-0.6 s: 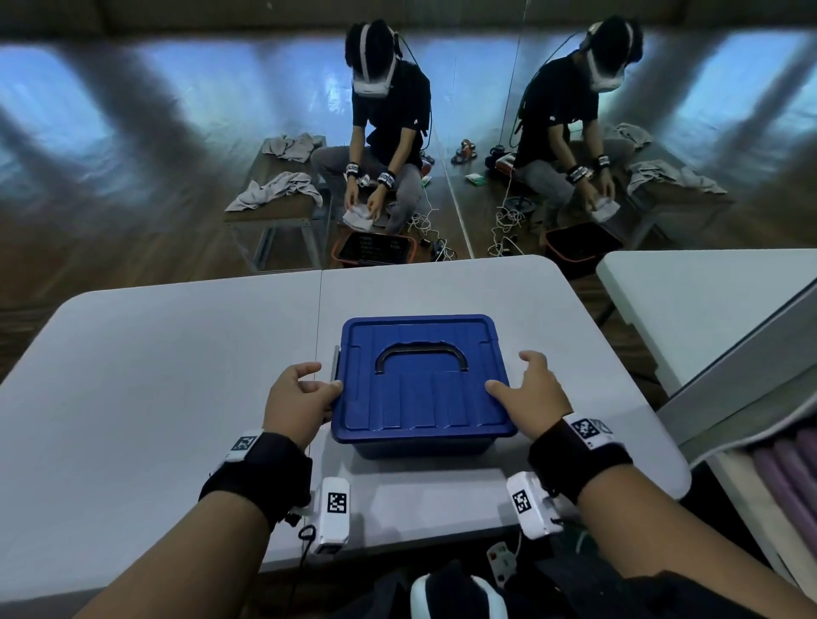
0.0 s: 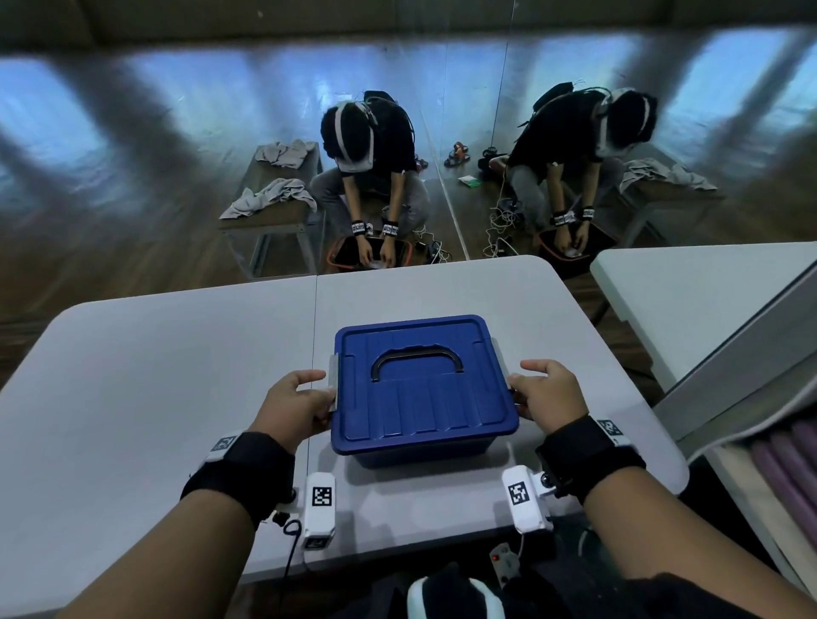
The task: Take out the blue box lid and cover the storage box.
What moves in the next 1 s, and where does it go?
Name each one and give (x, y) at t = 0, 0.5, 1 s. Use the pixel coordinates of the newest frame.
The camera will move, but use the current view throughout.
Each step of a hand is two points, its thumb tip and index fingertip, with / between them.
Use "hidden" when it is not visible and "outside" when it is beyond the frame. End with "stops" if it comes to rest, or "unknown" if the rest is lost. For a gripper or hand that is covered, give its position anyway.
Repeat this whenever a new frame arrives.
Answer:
left hand: (331, 393)/(325, 378) (344, 397)/(348, 389) (342, 397)/(341, 389)
right hand: (512, 377)/(520, 364) (502, 380)/(500, 367) (487, 378)/(497, 368)

